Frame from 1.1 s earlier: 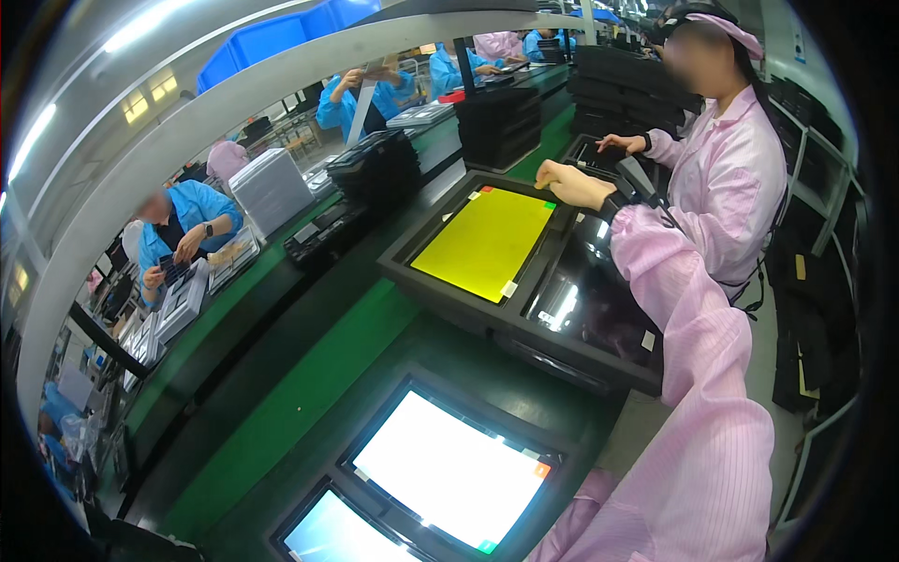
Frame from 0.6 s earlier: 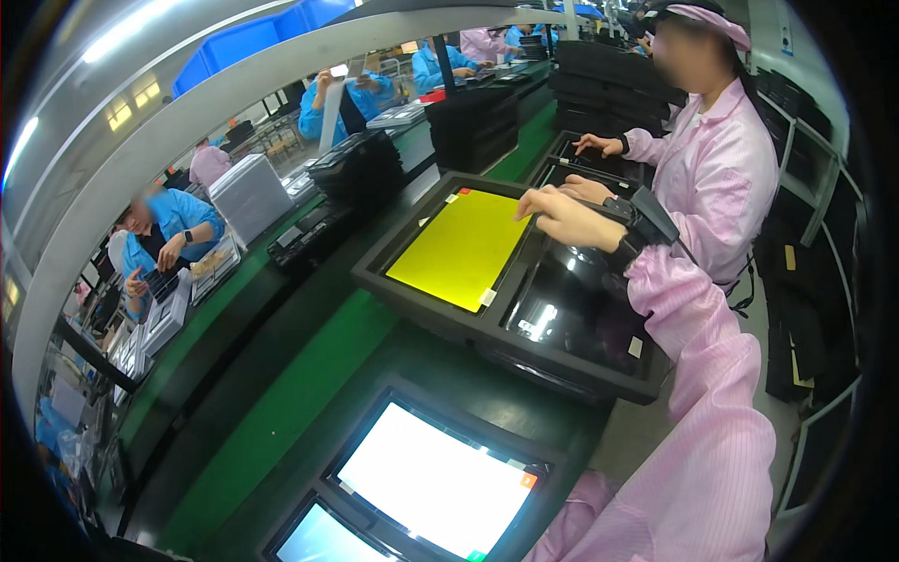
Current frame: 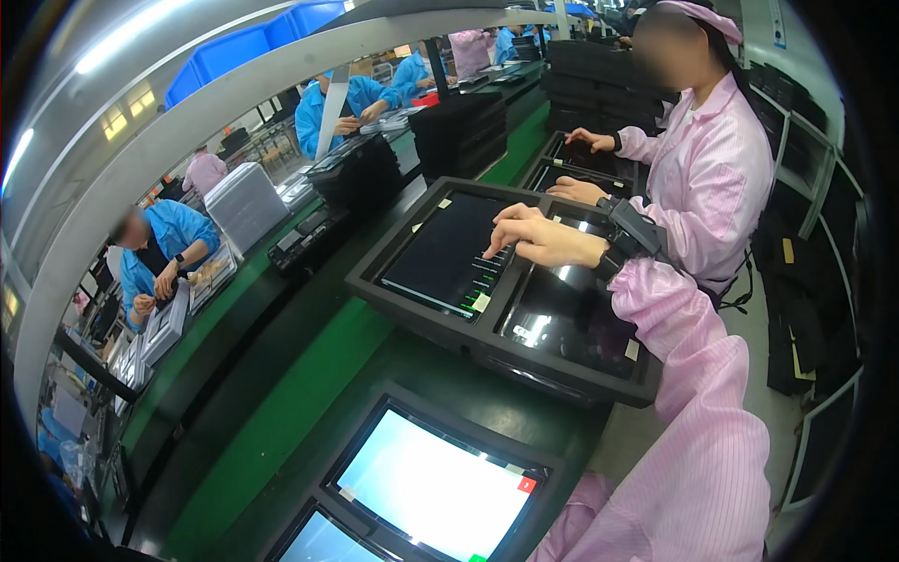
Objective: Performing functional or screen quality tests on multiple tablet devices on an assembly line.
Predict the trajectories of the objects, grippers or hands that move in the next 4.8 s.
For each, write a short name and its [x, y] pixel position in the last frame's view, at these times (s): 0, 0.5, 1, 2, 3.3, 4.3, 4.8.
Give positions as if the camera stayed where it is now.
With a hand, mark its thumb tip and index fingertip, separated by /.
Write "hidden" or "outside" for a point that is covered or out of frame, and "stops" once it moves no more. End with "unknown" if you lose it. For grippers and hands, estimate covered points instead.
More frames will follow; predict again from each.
right hand: [522, 249]/[497, 249] [515, 250]/[486, 249] [594, 418]/[554, 420] [525, 523]/[502, 519] [442, 464]/[413, 462] [388, 479]/[363, 474] [432, 484]/[404, 481]

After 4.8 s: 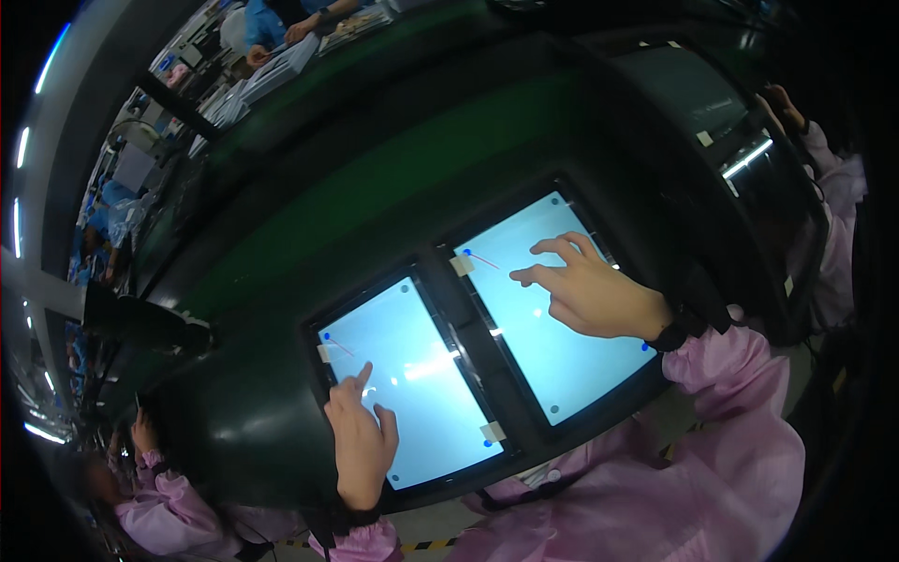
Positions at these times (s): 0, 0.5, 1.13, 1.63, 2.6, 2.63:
left hand: [373, 413]/[355, 378] [475, 483]/[466, 436] [484, 489]/[473, 460] [378, 332]/[368, 298] [392, 465]/[387, 425] [393, 473]/[388, 434]
right hand: [555, 298]/[528, 280] [650, 354]/[622, 324] [671, 367]/[644, 338] [593, 221]/[567, 194] [592, 391]/[562, 361] [592, 401]/[561, 371]

